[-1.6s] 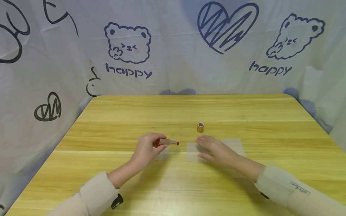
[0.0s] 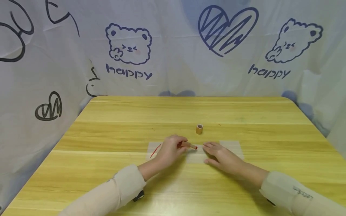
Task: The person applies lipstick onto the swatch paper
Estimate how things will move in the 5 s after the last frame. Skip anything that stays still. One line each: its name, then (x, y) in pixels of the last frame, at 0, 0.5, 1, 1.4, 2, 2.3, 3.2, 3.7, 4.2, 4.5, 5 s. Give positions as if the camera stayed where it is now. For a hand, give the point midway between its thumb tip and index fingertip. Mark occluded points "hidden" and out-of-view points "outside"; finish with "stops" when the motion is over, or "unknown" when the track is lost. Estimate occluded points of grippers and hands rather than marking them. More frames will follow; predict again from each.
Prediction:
red lipstick in rose-gold tube: (188, 145) (189, 144) (192, 143) (193, 143) (194, 144) (195, 144) (195, 145) (194, 146) (192, 148) (192, 148) (189, 150)
left hand: (186, 143) (188, 141) (190, 140) (192, 141) (193, 142) (194, 143) (192, 145) (191, 146) (190, 147) (189, 147) (187, 148)

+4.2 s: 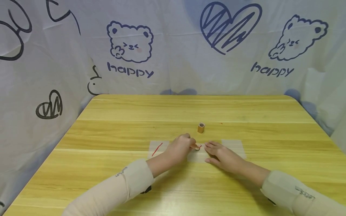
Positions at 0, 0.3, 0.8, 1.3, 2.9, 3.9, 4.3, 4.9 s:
red lipstick in rose-gold tube: (194, 146) (193, 147) (191, 149) (189, 151) (188, 153) (188, 143) (190, 139) (195, 138)
left hand: (192, 146) (191, 146) (188, 147) (187, 148) (185, 150) (187, 143) (189, 139) (193, 137)

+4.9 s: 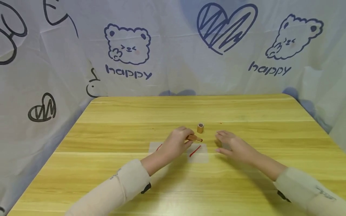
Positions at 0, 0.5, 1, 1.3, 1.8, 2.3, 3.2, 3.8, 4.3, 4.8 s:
red lipstick in rose-gold tube: (194, 138) (201, 138) (208, 140) (212, 141) (214, 139) (219, 139) (226, 139) (231, 138) (232, 138) (234, 138)
left hand: (191, 137) (199, 137) (205, 138) (209, 139) (211, 137) (215, 138) (221, 137) (226, 137) (228, 136) (229, 135)
right hand: (212, 141) (224, 142) (228, 145) (230, 146) (233, 147) stops

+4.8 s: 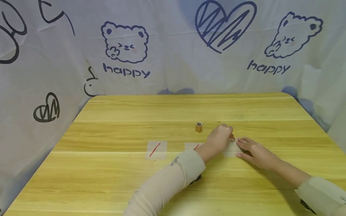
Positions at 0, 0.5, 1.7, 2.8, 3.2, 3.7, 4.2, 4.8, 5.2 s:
red lipstick in rose-gold tube: (232, 137) (232, 139) (234, 141) (232, 145) (232, 147) (231, 147) (231, 149) (230, 151) (228, 152)
left hand: (227, 134) (227, 136) (227, 139) (227, 142) (226, 143) (226, 144) (225, 145) (223, 147) (222, 149)

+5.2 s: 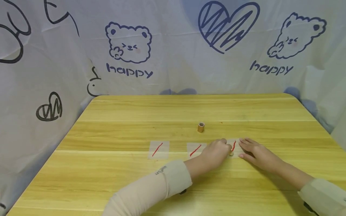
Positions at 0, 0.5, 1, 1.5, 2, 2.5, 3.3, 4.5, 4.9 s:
red lipstick in rose-gold tube: (230, 152) (228, 154) (223, 148) (209, 139) (195, 134) (190, 135) (189, 133) (193, 134) (193, 136)
left hand: (224, 149) (222, 150) (219, 147) (205, 139) (192, 134) (186, 136) (186, 133) (190, 134) (190, 137)

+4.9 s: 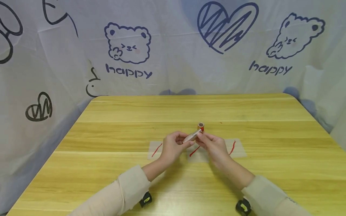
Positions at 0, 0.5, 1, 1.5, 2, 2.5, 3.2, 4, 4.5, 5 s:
left hand: (190, 138) (191, 141) (193, 142) (194, 141) (194, 142) (196, 143) (196, 146) stops

